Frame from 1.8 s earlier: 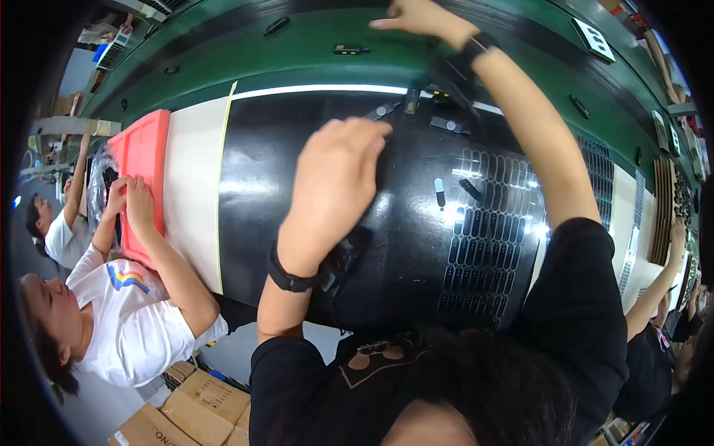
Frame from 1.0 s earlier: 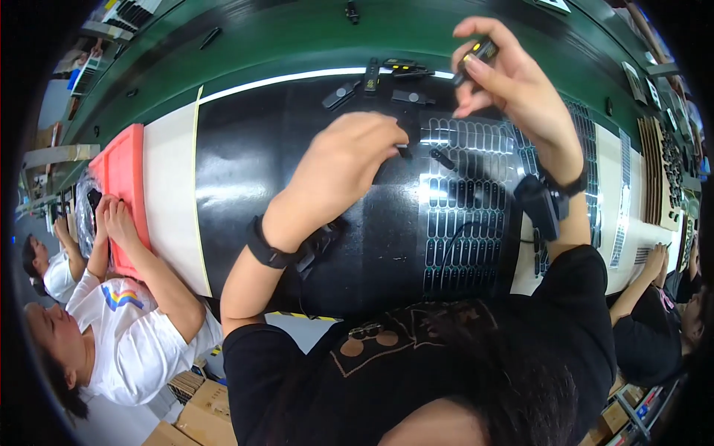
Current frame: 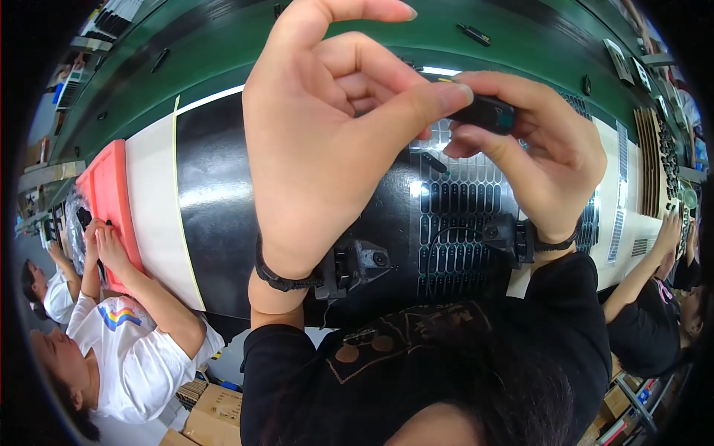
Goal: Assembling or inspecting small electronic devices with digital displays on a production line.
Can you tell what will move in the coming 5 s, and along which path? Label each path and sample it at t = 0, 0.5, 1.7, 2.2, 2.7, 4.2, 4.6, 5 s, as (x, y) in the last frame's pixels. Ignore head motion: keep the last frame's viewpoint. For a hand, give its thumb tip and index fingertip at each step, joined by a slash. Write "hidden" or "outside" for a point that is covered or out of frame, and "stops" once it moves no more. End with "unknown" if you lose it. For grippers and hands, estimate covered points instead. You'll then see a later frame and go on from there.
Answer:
black display device: (471, 106) (476, 108) (127, 104) stops
clear empty backing sheet: (460, 217) (460, 217) (460, 217) (459, 227) (509, 265) (486, 250) hidden hidden
clear sheet of black oval covers: hidden hidden hidden hidden hidden hidden (487, 264) (481, 225)
left hand: (449, 92)/(405, 13) (453, 83)/(410, 15) (344, 127)/(331, 106) (422, 233)/(426, 173) (474, 339)/(479, 344) (445, 374)/(455, 359) (439, 276)/(441, 257) (468, 134)/(470, 124)
right hand: (472, 130)/(469, 79) (474, 128)/(469, 80) (444, 74)/(447, 37) (535, 199)/(510, 180) (566, 337)/(565, 337) (561, 349)/(556, 338) (555, 214)/(546, 208) (492, 120)/(501, 94)

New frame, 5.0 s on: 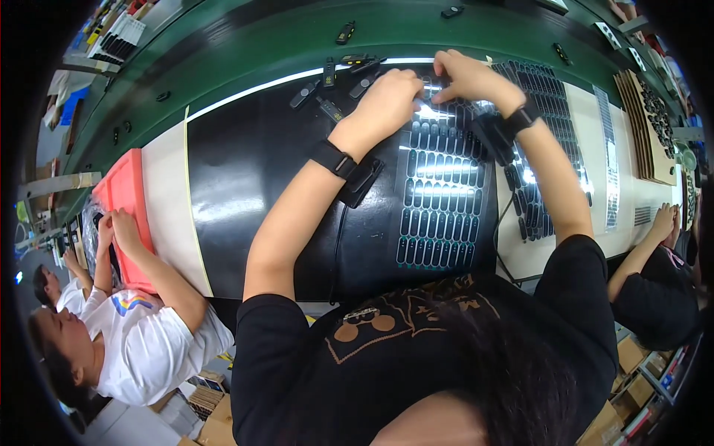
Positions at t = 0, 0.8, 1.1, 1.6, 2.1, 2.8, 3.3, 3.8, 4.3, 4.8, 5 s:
black display device: (346, 32) (293, 31) (288, 24) (287, 38) (285, 44) (283, 51) (205, 62) stops
black display device: hidden hidden hidden (287, 14) (287, 14) (287, 14) (287, 14) (260, 42) (337, 56) (401, 78) (393, 61)
clear sheet of black oval covers: (442, 178) (420, 166) stops
black oval cover with green tab: hidden (266, 66) (285, 53) (312, 50) (337, 57) (324, 53) hidden hidden hidden hidden hidden
left hand: (415, 102)/(416, 94) (242, 78)/(236, 73) (257, 74)/(250, 63) (287, 64)/(283, 53) (304, 66)/(300, 56) (300, 53)/(304, 63) (250, 58)/(243, 53) (354, 111)/(345, 106) (405, 118)/(405, 104) (411, 123)/(407, 120) (376, 91)/(370, 88)
right hand: (439, 90)/(443, 67) (299, 47)/(288, 35) (320, 13)/(317, 14) (344, 57)/(325, 30) (340, 75)/(328, 46) (326, 64)/(310, 40) (309, 32)/(301, 18) (296, 55)/(294, 49) outside/(363, 7) (412, 91)/(411, 92) (408, 78)/(406, 78)

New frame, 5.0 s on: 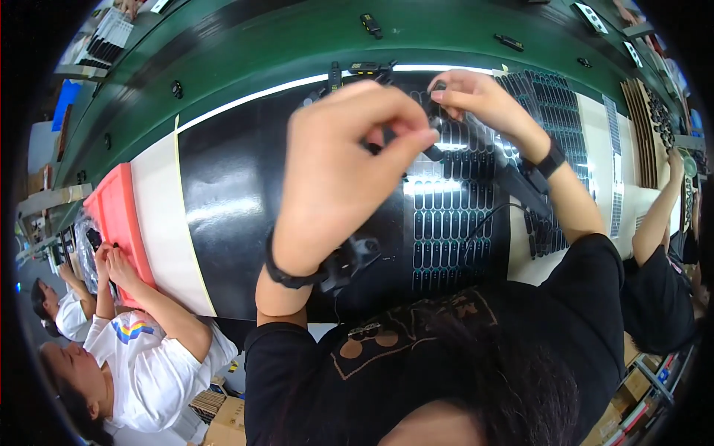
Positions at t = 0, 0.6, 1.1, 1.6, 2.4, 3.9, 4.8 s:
black display device: (438, 91) (425, 67) (426, 101) (435, 106) (423, 113) hidden hidden
black display device: (370, 26) (370, 26) (370, 26) (370, 26) (370, 26) (187, 90) hidden
black display device: (509, 42) (509, 42) (509, 42) (509, 42) (509, 42) (509, 42) (253, 47)
black display device: (583, 61) (583, 61) (583, 61) (583, 61) (583, 61) (357, 19) (317, 2)
black oval cover with green tab: (430, 149) (398, 99) (426, 106) (436, 110) hidden hidden hidden
black oval cover with green tab: hidden (346, 41) (326, 27) (332, 24) hidden hidden (258, 69)
left hand: (421, 135)/(413, 131) (347, 89)/(341, 42) (372, 96)/(322, 25) (398, 96)/(337, 19) (403, 98)/(369, 30) (184, 82)/(177, 95) (230, 82)/(221, 72)
right hand: (438, 99)/(432, 96) (438, 87)/(433, 44) (439, 126)/(430, 81) (453, 132)/(438, 85) (431, 108)/(407, 102) (371, 7)/(365, 15) (267, 57)/(272, 34)

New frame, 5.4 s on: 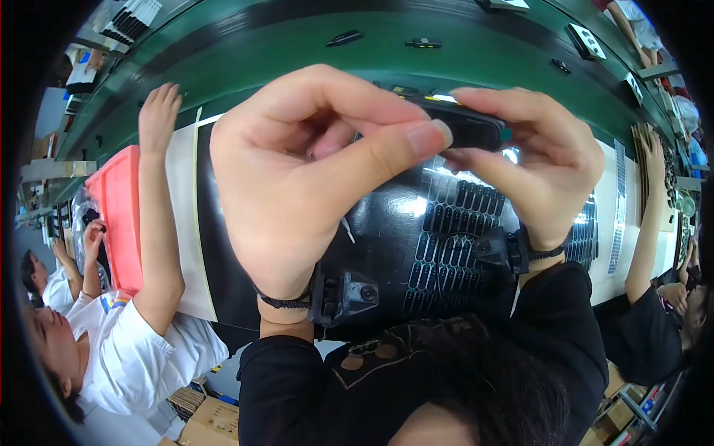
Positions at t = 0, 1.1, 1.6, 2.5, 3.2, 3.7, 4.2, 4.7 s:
black display device: (460, 123) (444, 110) (362, 100) hidden (240, 77) (240, 77) hidden hidden
black display device: (423, 43) (423, 43) (423, 43) (417, 75) (434, 112) (434, 93) (326, 45) (326, 45)
black display device: (560, 66) (560, 66) (560, 66) (560, 66) (560, 66) (560, 66) (407, 19) (470, 145)
black oval cover with green tab: (471, 132) (467, 109) hidden hidden hidden hidden hidden hidden
black oval cover with green tab: hidden hidden hidden (423, 98) (447, 115) (453, 99) hidden hidden
left hand: (410, 145)/(401, 119) (424, 126)/(425, 92) (381, 85)/(385, 77) (365, 94)/(356, 56) (401, 102)/(393, 70) (423, 94)/(419, 81) (333, 55)/(328, 45) (474, 179)/(474, 175)
right hand: (456, 152)/(462, 96) (464, 140)/(463, 87) (420, 92)/(410, 71) (428, 84)/(410, 50) (439, 130)/(432, 86) (448, 116)/(438, 76) (402, 25)/(413, 11) (481, 128)/(469, 125)

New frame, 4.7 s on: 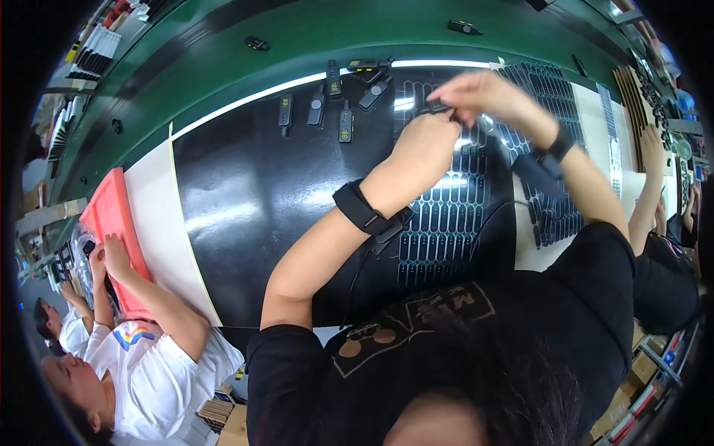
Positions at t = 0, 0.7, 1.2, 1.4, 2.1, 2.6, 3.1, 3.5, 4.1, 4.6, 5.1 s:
black display device: (437, 108) (419, 82) (431, 91) (422, 83) (185, 56) stops
black display device: (463, 28) (463, 28) (463, 28) (463, 28) (351, 25) (395, 21) (422, 68) (433, 74) (370, 36) (277, 53) (277, 53)
black oval cover with green tab: hidden (352, 173) (363, 173) (364, 159) (365, 104) (366, 65) (427, 74) (437, 80) hidden hidden hidden
left hand: (452, 144)/(451, 140) (384, 101)/(367, 86) (389, 102)/(380, 92) (380, 88)/(371, 79) (272, 39)/(252, 30) (298, 67)/(273, 32) (343, 68)/(308, 37) (381, 66)/(337, 26) (352, 38)/(354, 44) (469, 136)/(467, 132) (476, 154)/(474, 153)
right hand: (449, 88)/(437, 89) (445, 116)/(427, 65) unknown

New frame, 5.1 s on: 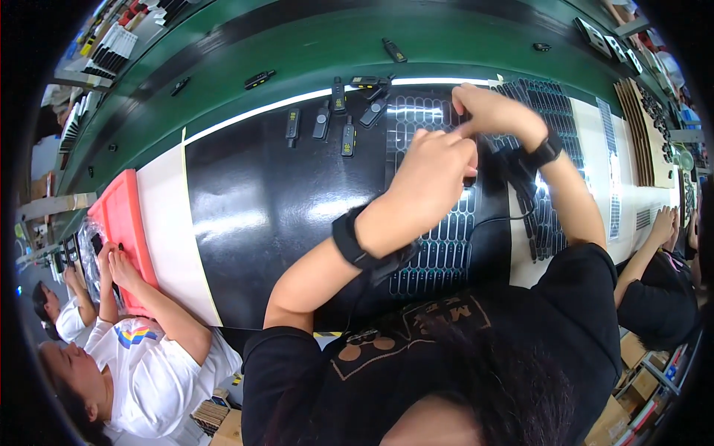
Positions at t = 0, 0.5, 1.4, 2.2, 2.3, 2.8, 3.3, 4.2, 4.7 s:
black display device: (394, 50) (372, 31) (383, 66) (376, 100) (379, 102) (349, 87) (344, 101) (283, 43) (283, 43)
black display device: (541, 47) (541, 47) (541, 47) (541, 47) (541, 47) (541, 47) (541, 47) (541, 47) (364, 41)
black oval cover with green tab: hidden (375, 124) (354, 85) (400, 101) (403, 101) hidden hidden hidden hidden
left hand: (465, 165)/(463, 165) (355, 116)/(343, 103) (319, 85)/(308, 71) (356, 94)/(343, 85) (357, 94)/(344, 85) (354, 83)/(350, 84) (338, 91)/(344, 85) (281, 108)/(278, 80) (299, 111)/(287, 73)
right hand: (453, 121)/(461, 103) (368, 44)/(379, 32) (403, 89)/(394, 48) (400, 117)/(394, 74) (400, 116)/(394, 74) (384, 89)/(369, 70) (384, 91)/(370, 92) (358, 26)/(359, 13) (356, 48)/(357, 36)

